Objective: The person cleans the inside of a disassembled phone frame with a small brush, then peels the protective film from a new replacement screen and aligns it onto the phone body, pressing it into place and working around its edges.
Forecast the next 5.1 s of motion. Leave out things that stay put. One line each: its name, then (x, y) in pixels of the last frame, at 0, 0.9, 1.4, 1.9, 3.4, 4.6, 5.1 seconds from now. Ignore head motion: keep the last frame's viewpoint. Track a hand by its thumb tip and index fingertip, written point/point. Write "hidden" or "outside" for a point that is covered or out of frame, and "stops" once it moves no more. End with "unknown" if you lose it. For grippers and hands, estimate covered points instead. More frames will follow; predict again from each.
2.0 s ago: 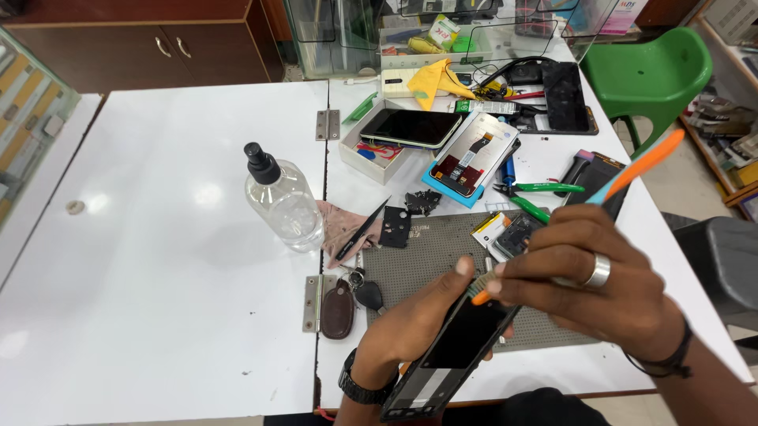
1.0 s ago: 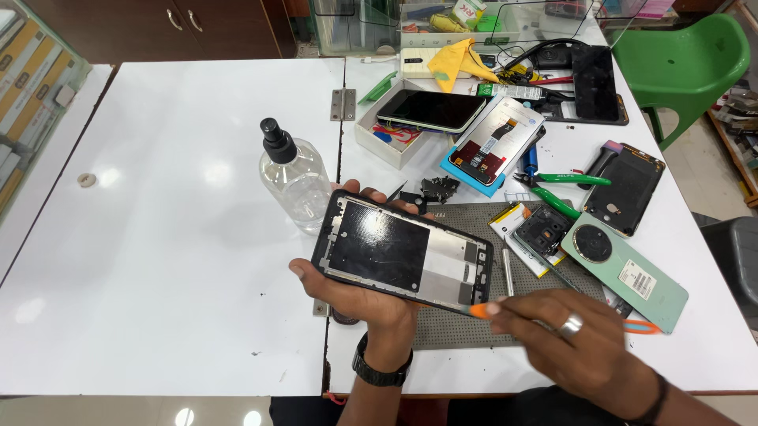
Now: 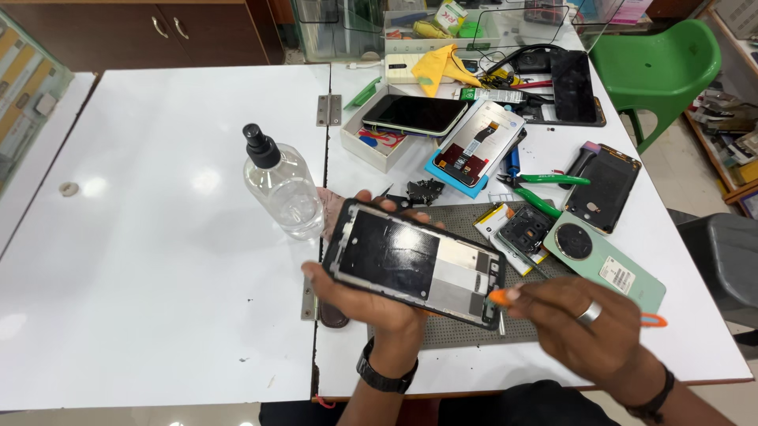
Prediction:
black disassembled phone frame: (415, 263) (418, 263) (411, 261) (434, 268) (397, 257) stops
orange toothbrush: (577, 309) (544, 281) (543, 323) (481, 231) (487, 236) stops
left hand: (302, 266)/(364, 194) (322, 240)/(393, 187) (355, 320)/(374, 209) (383, 321)/(409, 209) (273, 280)/(342, 199) (267, 293)/(340, 202) (281, 293)/(355, 209)
right hand: (515, 302)/(517, 297) (488, 269)/(474, 259) (473, 313)/(469, 299) (450, 214)/(447, 213) (445, 243)/(445, 239) (440, 254)/(446, 238) (443, 252)/(452, 238)

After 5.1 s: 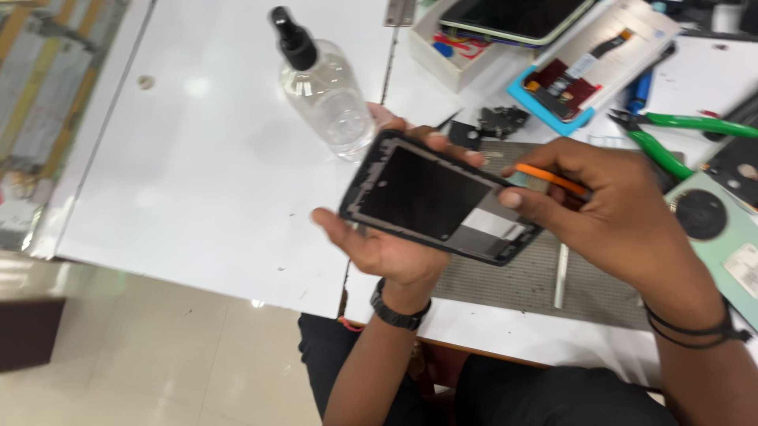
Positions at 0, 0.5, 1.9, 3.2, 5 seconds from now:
black disassembled phone frame: (438, 201) (440, 199) (518, 279) (525, 262) (562, 214)
orange toothbrush: (571, 187) (569, 185) (707, 205) (622, 201) hidden
left hand: (311, 217)/(402, 134) (322, 211)/(407, 135) (411, 203)/(535, 150) (444, 263)/(530, 151) (550, 272)/(551, 177)
right hand: (504, 201)/(522, 186) (503, 202)/(518, 182) (634, 180)/(608, 166) (555, 251)/(562, 211) (595, 170)/(579, 175)

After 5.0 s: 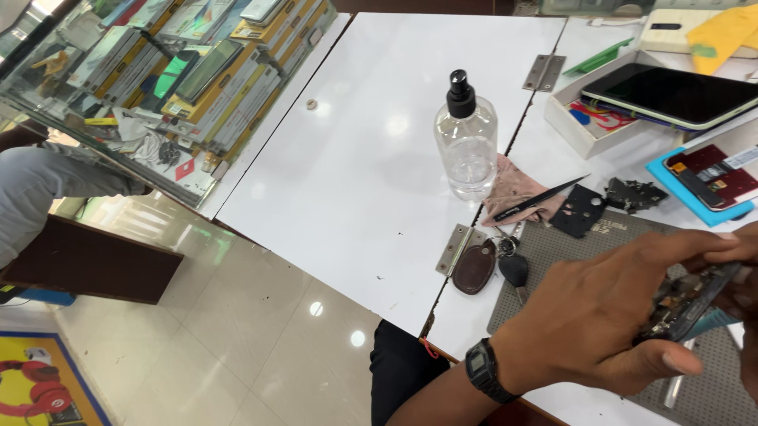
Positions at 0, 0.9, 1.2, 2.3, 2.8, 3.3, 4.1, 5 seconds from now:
black disassembled phone frame: (693, 303) (647, 269) (649, 269) (648, 273) (639, 268) (611, 255) (595, 263) (597, 250)
orange toothbrush: hidden outside outside outside outside (756, 247) (755, 300) outside
left hand: (679, 348)/(691, 258) outside outside/(670, 419) (595, 231)/(667, 254) (584, 235)/(684, 246) (544, 199)/(681, 223) (554, 242)/(622, 226) (541, 208)/(653, 185)
right hand: (742, 270)/(718, 270) (711, 247)/(721, 235) (719, 247)/(729, 238) (744, 257)/(733, 221) (718, 246)/(713, 226) (725, 249)/(752, 212) (652, 258)/(681, 194) (643, 262)/(689, 233)

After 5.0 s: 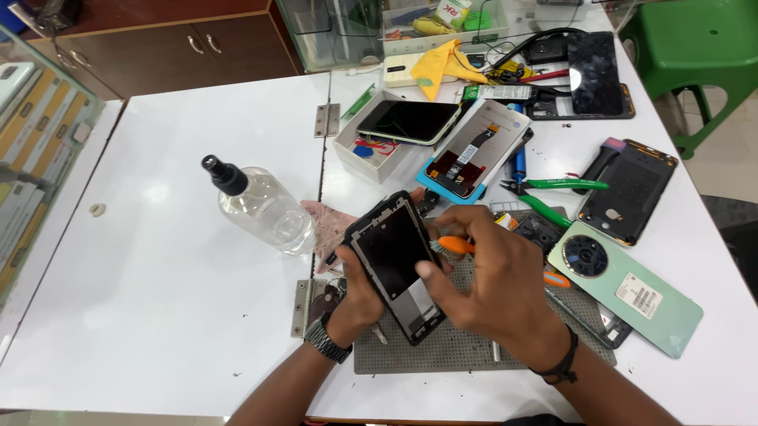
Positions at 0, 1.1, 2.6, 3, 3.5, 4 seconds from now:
black disassembled phone frame: (398, 265) (413, 279) (423, 304) (421, 304) (417, 286) (408, 289)
orange toothbrush: (500, 260) (472, 252) (470, 256) (468, 259) (501, 249) (491, 242)
left hand: (335, 253)/(419, 196) (363, 287)/(433, 242) (381, 267)/(426, 252) (382, 266)/(425, 251) (362, 256)/(434, 259) (357, 259)/(432, 257)
right hand: (430, 262)/(448, 228) (430, 240)/(446, 218) (413, 272)/(406, 255) (408, 274)/(403, 256) (438, 241)/(426, 229) (446, 241)/(423, 228)

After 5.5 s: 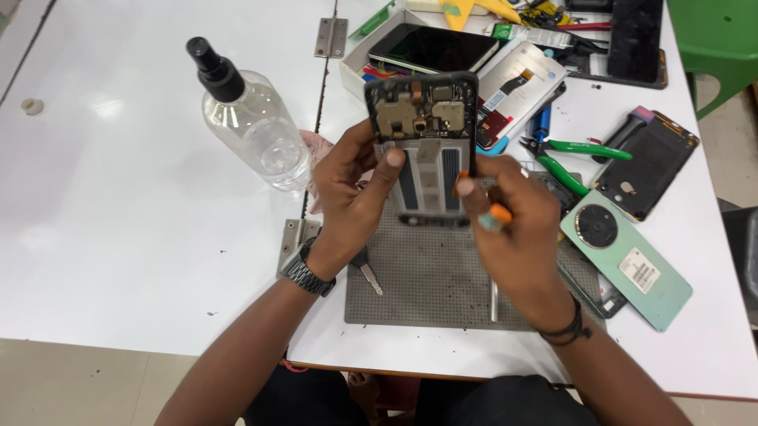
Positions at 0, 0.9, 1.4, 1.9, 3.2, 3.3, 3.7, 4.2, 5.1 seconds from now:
black disassembled phone frame: (424, 150) (427, 156) (429, 156) (428, 157) (435, 181) (436, 185) (428, 177) (427, 177) (432, 183)
orange toothbrush: (499, 214) (507, 198) (509, 196) (505, 198) (530, 210) (540, 204) (521, 216) (524, 210) (522, 216)
left hand: (397, 156)/(390, 119) (402, 155)/(401, 126) (407, 164)/(402, 134) (408, 166)/(403, 136) (416, 165)/(416, 146) (420, 168)/(419, 151) (410, 159)/(411, 141) (411, 155)/(413, 139) (414, 163)/(418, 149)
right hand: (457, 185)/(462, 172) (464, 177)/(461, 164) (468, 178)/(462, 163) (465, 179)/(459, 167) (464, 196)/(450, 188) (471, 184)/(462, 173) (455, 214)/(443, 206) (457, 206)/(436, 199) (450, 205)/(437, 192)

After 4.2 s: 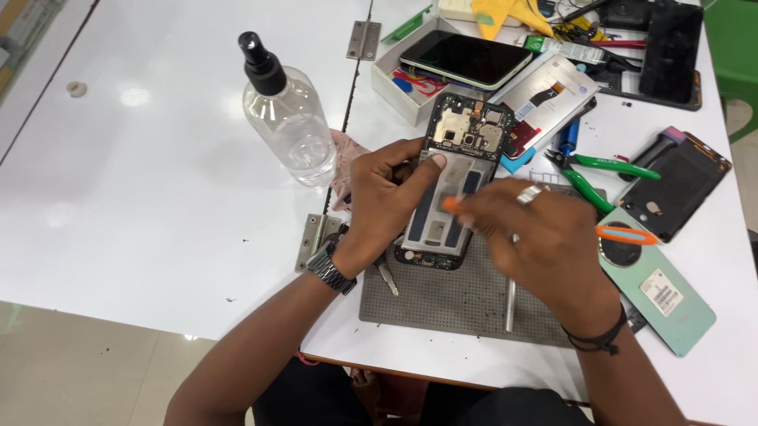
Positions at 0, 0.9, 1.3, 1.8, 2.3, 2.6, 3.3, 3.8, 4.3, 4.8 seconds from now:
black disassembled phone frame: (451, 182) (456, 189) (443, 172) (446, 161) (445, 158) (449, 160) (449, 161) (440, 166) (440, 166) (447, 168)
orange toothbrush: (550, 221) (547, 228) (542, 233) (521, 249) (548, 227) (545, 223) (533, 215) (507, 237) (518, 224) (524, 217)
left hand: (437, 160)/(440, 144) (440, 168)/(445, 154) (425, 151)/(431, 140) (418, 140)/(427, 135) (401, 143)/(422, 146) (406, 151)/(423, 147) (413, 156)/(419, 154) (402, 155)/(412, 157) (401, 157)/(412, 160) (406, 159)/(411, 167)
right hand: (481, 213)/(460, 205) (474, 212)/(462, 198) (460, 214)/(462, 202) (432, 238)/(440, 218) (471, 204)/(498, 196) (479, 207)/(497, 197) (477, 199)/(493, 172) (472, 214)/(467, 195) (468, 210)/(468, 196) (476, 213)/(478, 203)

